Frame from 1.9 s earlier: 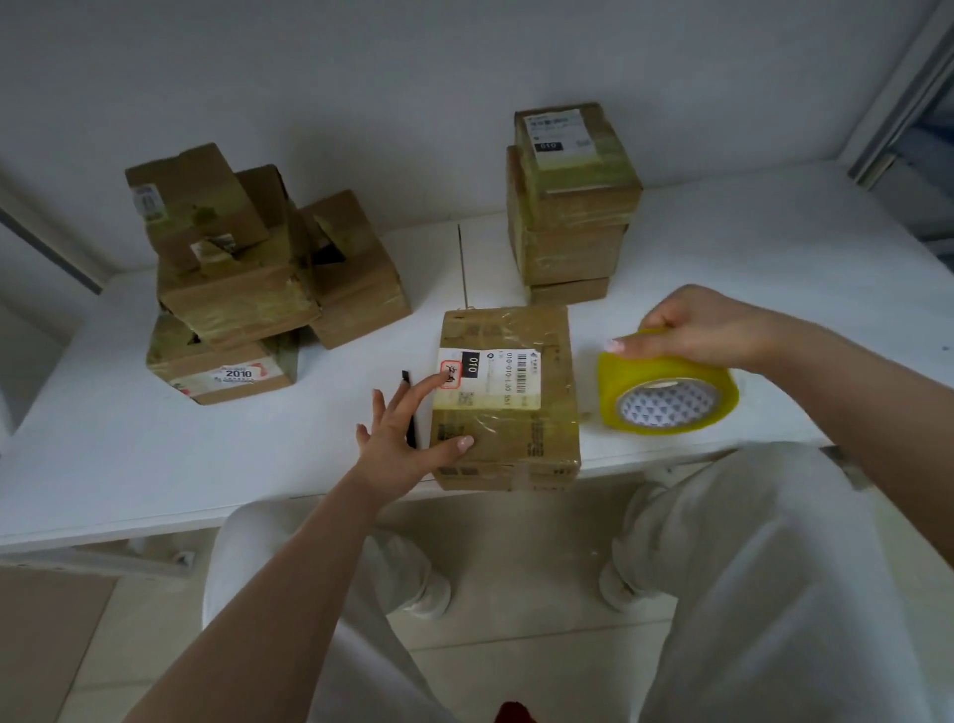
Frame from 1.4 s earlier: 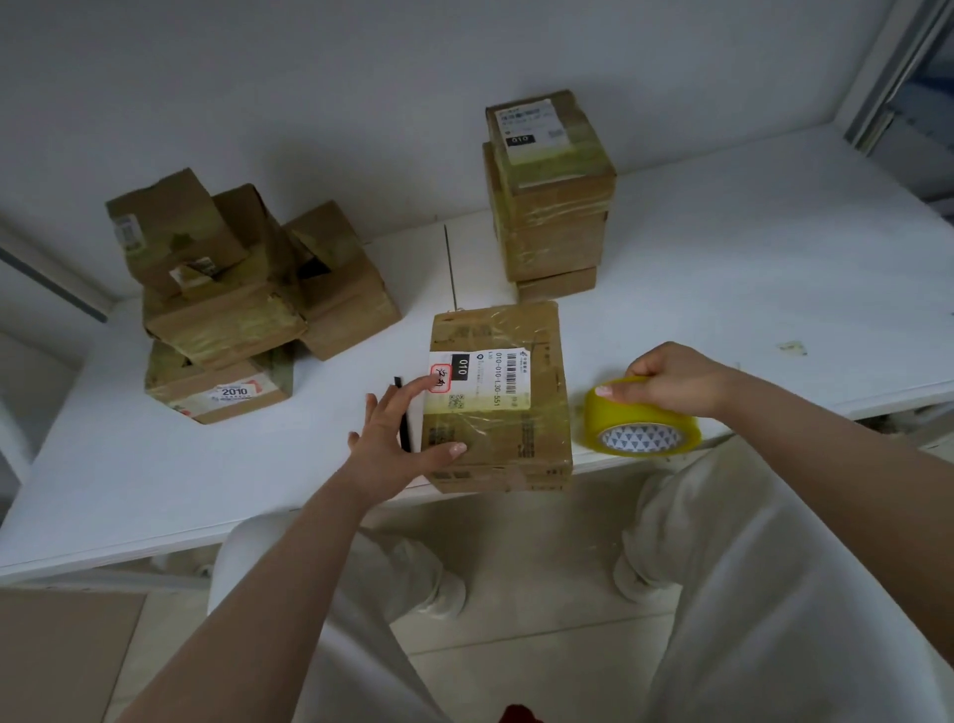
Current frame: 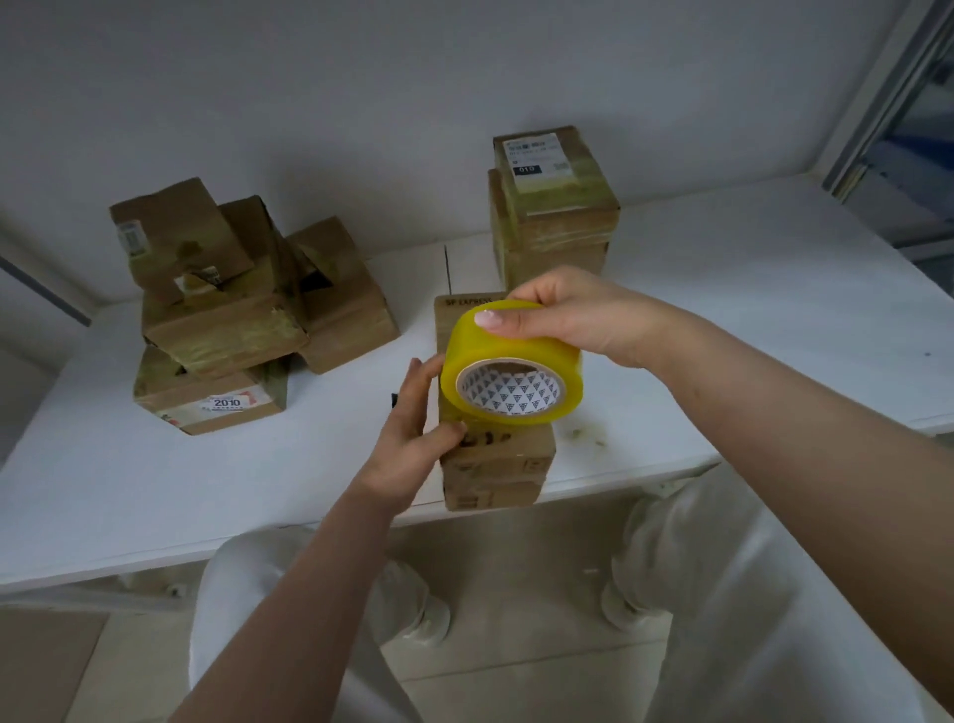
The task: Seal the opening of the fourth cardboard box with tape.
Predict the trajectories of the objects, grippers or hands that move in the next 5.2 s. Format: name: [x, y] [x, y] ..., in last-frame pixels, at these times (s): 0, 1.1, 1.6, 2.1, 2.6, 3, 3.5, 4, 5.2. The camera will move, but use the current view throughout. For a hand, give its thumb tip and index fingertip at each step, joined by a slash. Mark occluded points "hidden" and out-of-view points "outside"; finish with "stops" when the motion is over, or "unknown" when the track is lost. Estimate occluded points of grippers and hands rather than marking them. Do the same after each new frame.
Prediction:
SF Express cardboard box: [493, 410] [482, 398] stops
yellow tape roll: [511, 367] [591, 417] [591, 418] [595, 441] [588, 438] [589, 444] [624, 442] [641, 431] [633, 446]
black utility knife: [395, 401] [395, 401] [395, 401] [395, 401] [399, 432] [373, 456] [529, 384] [556, 380] [361, 399]
left hand: [477, 412]/[456, 354] [500, 420]/[463, 350] [535, 378]/[535, 328] [516, 363]/[506, 321] [402, 436]/[381, 415] [371, 442]/[369, 434] [519, 381]/[515, 419] [523, 382]/[516, 407] [394, 364]/[360, 361]
right hand: [478, 322]/[491, 343] [538, 379]/[563, 398] [551, 384]/[565, 401] [556, 398]/[545, 402] [545, 397]/[543, 404] [544, 406]/[541, 412] [560, 376]/[566, 393] [582, 362]/[579, 381] [585, 370]/[586, 387]

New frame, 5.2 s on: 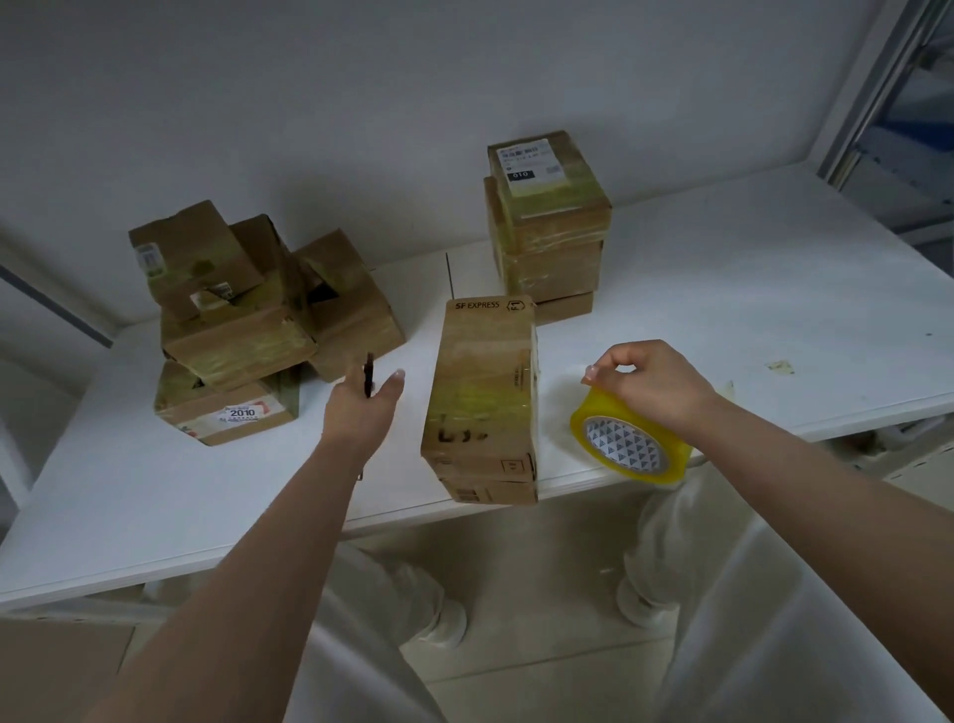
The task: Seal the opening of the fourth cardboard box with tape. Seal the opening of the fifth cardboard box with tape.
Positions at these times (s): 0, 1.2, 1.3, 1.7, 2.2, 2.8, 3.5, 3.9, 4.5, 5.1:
SF Express cardboard box: [484, 398] [484, 398] [484, 398] [484, 398] [484, 398] [479, 398] [498, 417] [447, 317] [451, 286] [451, 272]
yellow tape roll: [630, 434] [719, 375] [716, 379] [687, 391] [687, 388] [707, 371] stops
black utility knife: [367, 400] hidden hidden hidden hidden [404, 428] stops
left hand: [398, 366]/[366, 366] [627, 307]/[604, 320] [627, 328]/[602, 337] [617, 365]/[590, 368] [609, 351]/[580, 314] [523, 412]/[459, 347] [447, 424]/[447, 430] [404, 349]/[387, 359] [429, 330]/[421, 312] [367, 335]/[349, 316]
right hand: [582, 363]/[584, 380] [715, 322]/[717, 331] [707, 332]/[712, 338] [651, 342]/[671, 352] [660, 335]/[681, 324] [552, 385]/[559, 378] [529, 436]/[549, 469] [493, 335]/[496, 343] [468, 314]/[486, 309] [421, 341]/[442, 332]

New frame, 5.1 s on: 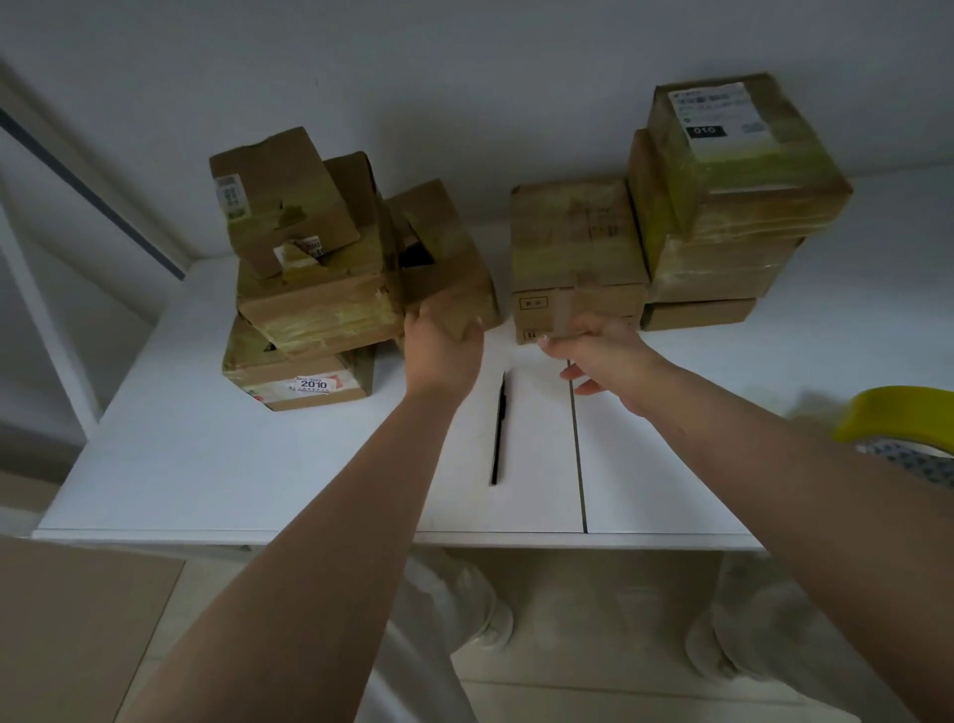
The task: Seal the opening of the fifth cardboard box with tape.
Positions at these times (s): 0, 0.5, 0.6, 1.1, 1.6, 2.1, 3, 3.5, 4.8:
yellow tape roll: [900, 431] [900, 431] [900, 431] [900, 431] [900, 431] [900, 431] [900, 431] [900, 431] [871, 470]
small flat cardboard box: [282, 201] [282, 201] [275, 196] [288, 124] [521, 250] [634, 480] [631, 473] [629, 479] [631, 468]
left hand: [470, 319]/[450, 291] [263, 242]/[233, 221] [251, 232]/[200, 215] [251, 204]/[246, 165] [479, 328]/[452, 271] [610, 554]/[605, 523] [653, 535]/[613, 480] [678, 581]/[645, 499] [667, 553]/[629, 455]
right hand: [539, 338]/[560, 326] [385, 260]/[413, 222] [328, 234]/[363, 189] [338, 181]/[359, 163] [594, 279]/[590, 280] [704, 532]/[697, 513] [690, 549]/[668, 497] [676, 560]/[657, 502] [840, 439]/[850, 436]

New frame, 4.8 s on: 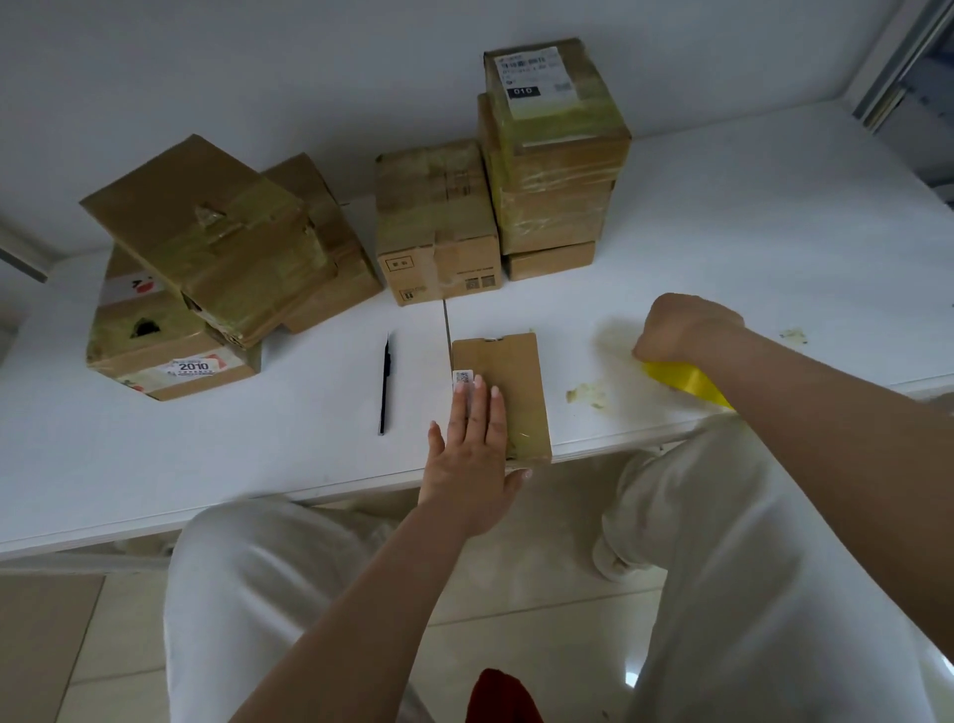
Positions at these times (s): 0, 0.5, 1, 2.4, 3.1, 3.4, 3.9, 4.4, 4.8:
yellow tape roll: [689, 373] [693, 410] [684, 486] [600, 437] [600, 439] [599, 440] [651, 440] [648, 439] [651, 451]
black utility knife: [385, 385] [385, 385] [385, 385] [385, 385] [385, 385] [385, 385] [385, 385] [387, 352] [476, 398]
left hand: [528, 463]/[491, 387] [537, 455]/[488, 376] [519, 425]/[524, 443] [489, 406]/[460, 407] [548, 494]/[515, 403] [537, 503]/[529, 407] [443, 376]/[427, 361] [382, 365]/[381, 365] [468, 408]/[474, 422]
right hand: [652, 348]/[659, 344] [613, 356]/[617, 352] [591, 446]/[575, 440] [527, 415]/[547, 402] [531, 408]/[555, 406] [523, 411]/[552, 406] [568, 412]/[584, 414] [571, 408]/[578, 411] [574, 408]/[586, 407]

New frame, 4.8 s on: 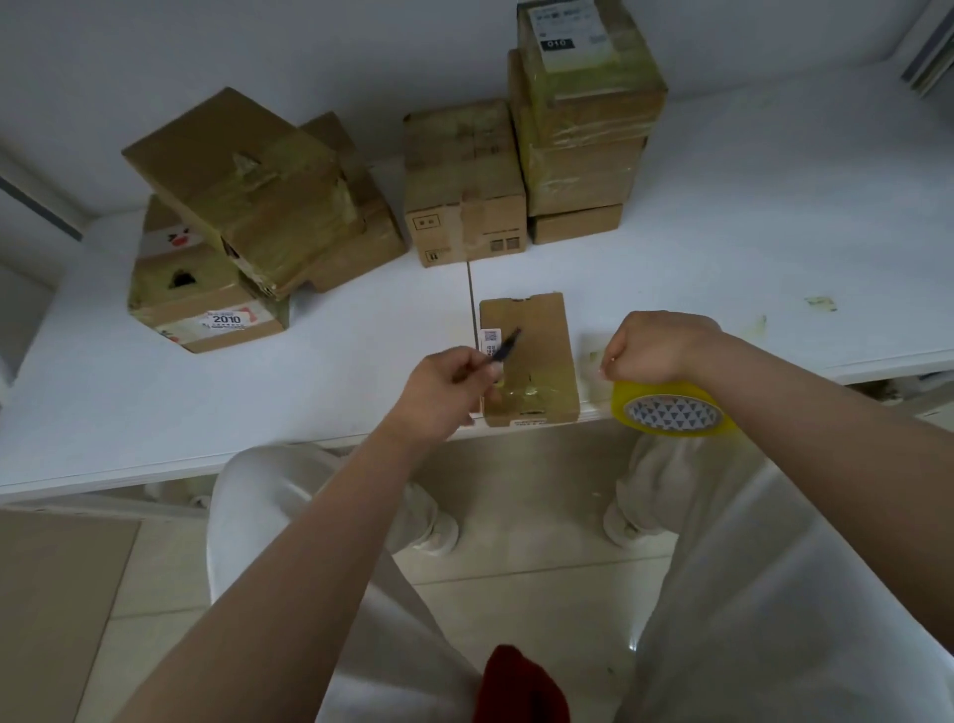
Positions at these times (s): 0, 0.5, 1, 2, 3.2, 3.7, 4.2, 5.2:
yellow tape roll: [672, 405] [668, 406] [708, 396] [650, 390] [646, 396] [642, 395] [647, 395] [659, 385]
black utility knife: [499, 353] [568, 382] [555, 358] [393, 352] stops
small flat cardboard box: [528, 359] [528, 359] [528, 359] [528, 359] [526, 358] [526, 358] [526, 356] [496, 310]
left hand: [492, 361]/[498, 376] [553, 380]/[538, 410] [558, 353]/[537, 371] [569, 335]/[544, 364] [503, 376]/[467, 388] [468, 382]/[423, 389] [559, 371]/[501, 333] [555, 377]/[480, 291]
right hand: [596, 366]/[607, 367] [595, 356]/[598, 371] [639, 338]/[647, 349] [576, 331]/[575, 348] [569, 369]/[612, 360] [568, 371]/[612, 363] [564, 370]/[618, 363] [578, 328]/[609, 348]

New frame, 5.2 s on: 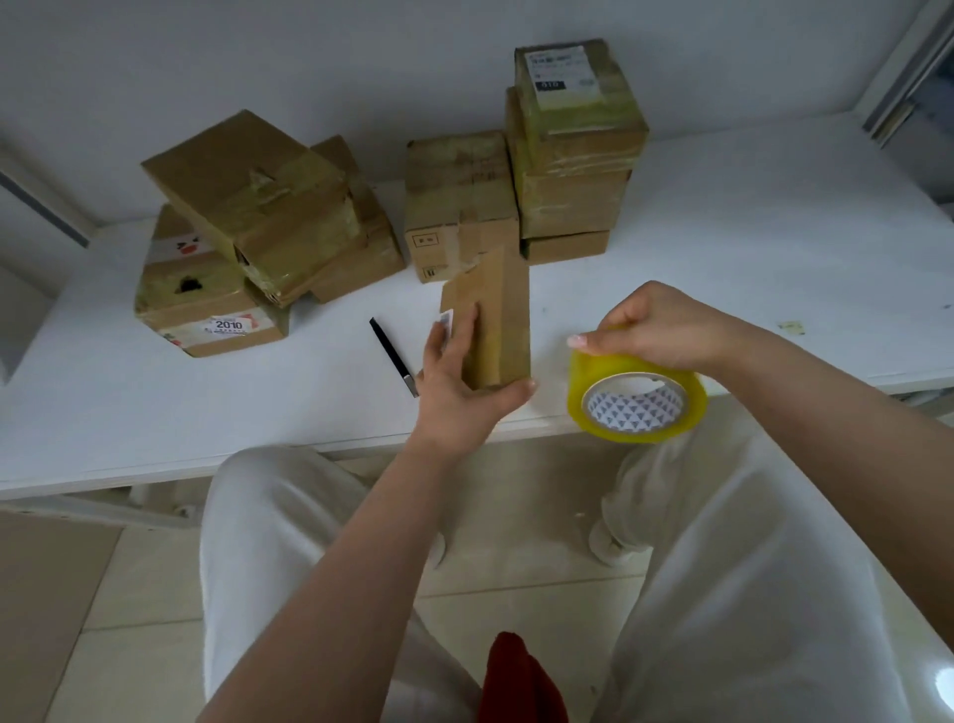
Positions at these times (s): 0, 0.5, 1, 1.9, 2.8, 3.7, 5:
yellow tape roll: [637, 394] [604, 397] [594, 412] [556, 388] [582, 373] [579, 368] [587, 376]
small flat cardboard box: [489, 321] [506, 339] [508, 374] [476, 330] [461, 300] [502, 325] [470, 334]
left hand: [542, 384]/[475, 303] [539, 384]/[505, 326] [523, 372]/[505, 374] [440, 306]/[439, 329] [397, 278]/[429, 307] [469, 340]/[498, 356] [429, 290]/[434, 327]
right hand: [563, 338]/[592, 359] [533, 350]/[563, 373] [527, 363]/[548, 372] [529, 357]/[539, 371] [547, 330]/[562, 355] [522, 321]/[566, 349] [559, 324]/[580, 358]

